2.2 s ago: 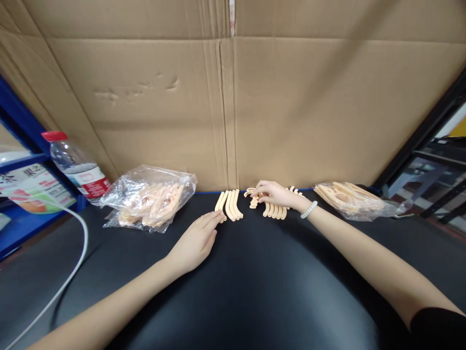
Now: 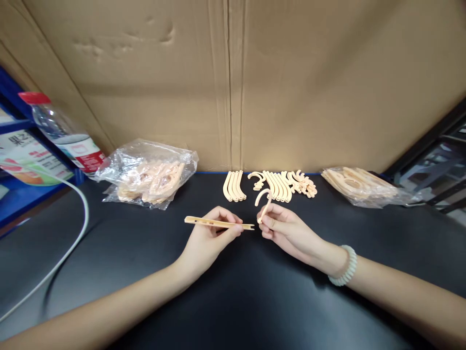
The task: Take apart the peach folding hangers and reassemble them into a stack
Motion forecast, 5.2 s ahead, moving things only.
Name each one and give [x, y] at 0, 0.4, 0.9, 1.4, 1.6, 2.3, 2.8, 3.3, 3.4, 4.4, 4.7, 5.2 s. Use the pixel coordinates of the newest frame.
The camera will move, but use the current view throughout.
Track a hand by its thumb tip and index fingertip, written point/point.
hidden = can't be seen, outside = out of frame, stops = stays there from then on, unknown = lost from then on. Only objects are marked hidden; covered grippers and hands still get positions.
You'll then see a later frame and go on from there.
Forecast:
peach hanger arm: [218, 224] [219, 228] [220, 229] [221, 234] [221, 233] [220, 230] [220, 228] [221, 220] [223, 218] [213, 210] [212, 211] [212, 214]
peach hanger hook: [267, 197] [268, 202] [261, 204] [259, 204] [260, 205] [259, 206] [261, 207] [263, 208] [264, 208] [250, 196] [249, 195] [239, 203]
peach hanger arm: [270, 184] [270, 184] [270, 184] [270, 184] [270, 184] [270, 184] [270, 184] [270, 184] [270, 184] [271, 179] [282, 176] [266, 189]
left hand: [243, 226]/[234, 227] [244, 229]/[236, 228] [244, 231]/[235, 232] [245, 235]/[234, 235] [245, 235]/[235, 236] [246, 235]/[235, 236] [248, 235]/[236, 236] [245, 228]/[233, 231] [245, 226]/[233, 227] [246, 225]/[244, 219] [244, 225]/[241, 219] [248, 233]/[241, 226]
right hand: [261, 219]/[262, 216] [257, 228]/[256, 221] [254, 227]/[253, 230] [254, 230]/[252, 230] [253, 229]/[252, 230] [249, 230]/[251, 231] [249, 230]/[251, 231] [249, 232]/[250, 232] [249, 232]/[252, 232] [270, 188]/[264, 191] [288, 176]/[280, 176] [261, 216]/[262, 197]

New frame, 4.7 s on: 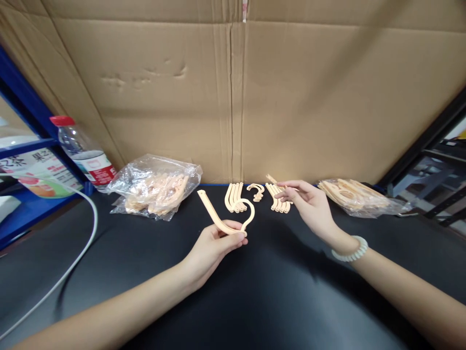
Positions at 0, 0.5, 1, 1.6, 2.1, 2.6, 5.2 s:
peach hanger arm: [217, 221] [217, 224] [216, 227] [216, 228] [215, 223] [215, 215] [236, 228]
peach hanger hook: [250, 206] [241, 213] [240, 228] [236, 231] [242, 215] [246, 195] [263, 207]
peach hanger arm: [280, 188] [266, 200] [268, 217] [265, 220] [258, 213] [272, 220] [284, 227]
left hand: [247, 234]/[243, 229] [250, 241]/[243, 235] [251, 247]/[247, 242] [252, 251]/[246, 247] [250, 239]/[242, 236] [226, 221]/[221, 215] [230, 234]/[222, 235]
right hand: [285, 188]/[278, 188] [262, 225]/[262, 207] [255, 236]/[251, 232] [252, 241]/[249, 241] [248, 238]/[250, 238] [278, 222]/[282, 217] unknown

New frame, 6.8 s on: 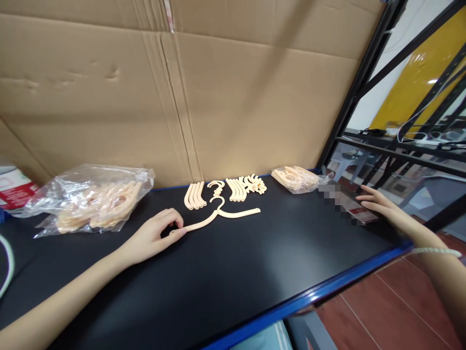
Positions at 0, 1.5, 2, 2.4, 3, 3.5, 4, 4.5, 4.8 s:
peach hanger arm: [186, 197] [186, 197] [186, 199] [185, 198] [182, 197] [181, 197] [180, 193] [181, 192] [177, 195]
peach hanger hook: [216, 183] [213, 185] [212, 186] [213, 186] [212, 186] [219, 175] [221, 172] [216, 176] [215, 174]
left hand: [185, 230]/[180, 233] [188, 197]/[185, 193] [189, 199]/[187, 197] [189, 200]/[186, 199] [186, 201]/[183, 199] [184, 200]/[180, 199] [178, 201]/[179, 196] [180, 202]/[185, 200] [177, 204]/[184, 196]
right hand: [360, 201]/[358, 186] [221, 189]/[216, 188] [220, 194]/[213, 193] [219, 193]/[214, 195] [219, 186]/[214, 188] [221, 178]/[218, 177] [221, 176]/[219, 174] [216, 177]/[216, 178] [214, 181]/[216, 181]

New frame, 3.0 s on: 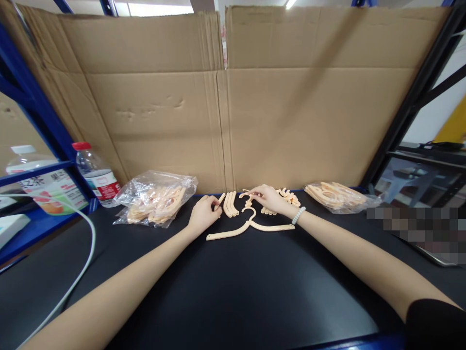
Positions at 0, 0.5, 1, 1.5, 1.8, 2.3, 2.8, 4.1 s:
peach hanger arm: [219, 202] [218, 202] [217, 198] [219, 197] [216, 200] [221, 210] [224, 239] [225, 244]
peach hanger hook: [246, 194] [254, 184] [255, 182] [251, 185] [251, 183] [269, 186] [263, 207] [254, 220]
left hand: [222, 206]/[218, 204] [220, 205]/[216, 204] [215, 205]/[215, 201] [217, 206]/[220, 206] [215, 208]/[220, 202] [233, 221]/[227, 215] [241, 243]/[229, 243] [241, 247]/[233, 250]
right hand: [252, 195]/[247, 196] [255, 187]/[252, 186] [255, 186]/[254, 183] [251, 186]/[251, 187] [249, 189]/[251, 189] [256, 204]/[263, 203] [254, 229]/[256, 230] [248, 239]/[254, 240]

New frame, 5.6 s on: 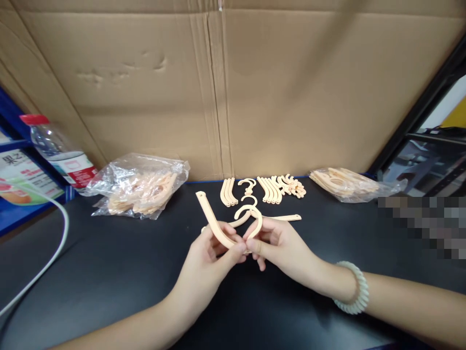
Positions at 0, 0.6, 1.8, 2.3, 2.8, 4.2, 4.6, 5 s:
peach hanger arm: [216, 228] [216, 233] [211, 235] [212, 240] [213, 241] [219, 221] [230, 235] [231, 234]
peach hanger hook: [256, 215] [244, 217] [243, 225] [236, 236] [238, 240] [251, 194] [253, 204] [252, 204]
peach hanger arm: [265, 189] [263, 186] [263, 198] [262, 216] [259, 220] [278, 216] [280, 226] [281, 225]
left hand: [248, 243]/[234, 235] [252, 247]/[242, 245] [251, 252]/[242, 246] [253, 255]/[248, 254] [254, 263]/[250, 256] [219, 220]/[214, 216] [219, 234]/[217, 237] [221, 238]/[215, 244]
right hand: [243, 243]/[246, 243] [264, 199]/[258, 205] [262, 225]/[261, 215] [254, 243]/[249, 237] [254, 248]/[248, 240] [287, 222]/[292, 215] [288, 231]/[294, 224] [300, 215]/[297, 209]

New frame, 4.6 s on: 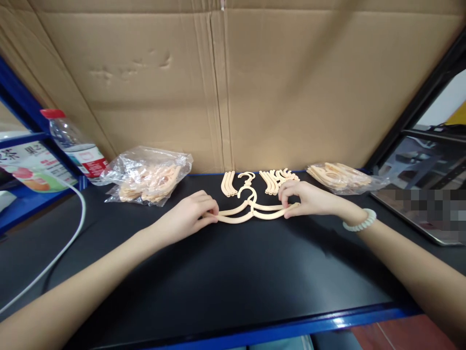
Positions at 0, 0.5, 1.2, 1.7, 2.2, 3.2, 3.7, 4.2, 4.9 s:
left hand: [220, 217]/[217, 220] [221, 221]/[216, 226] [229, 219]/[226, 214] [229, 218]/[228, 216] [231, 218]/[228, 214] [232, 217]/[229, 208] stops
right hand: [282, 216]/[288, 211] [293, 203]/[291, 198] [451, 227]/[434, 207] [451, 238]/[434, 207] [423, 208]/[417, 200] [419, 205]/[407, 191] [424, 207]/[410, 192] [421, 206]/[411, 193] [430, 201]/[416, 205]

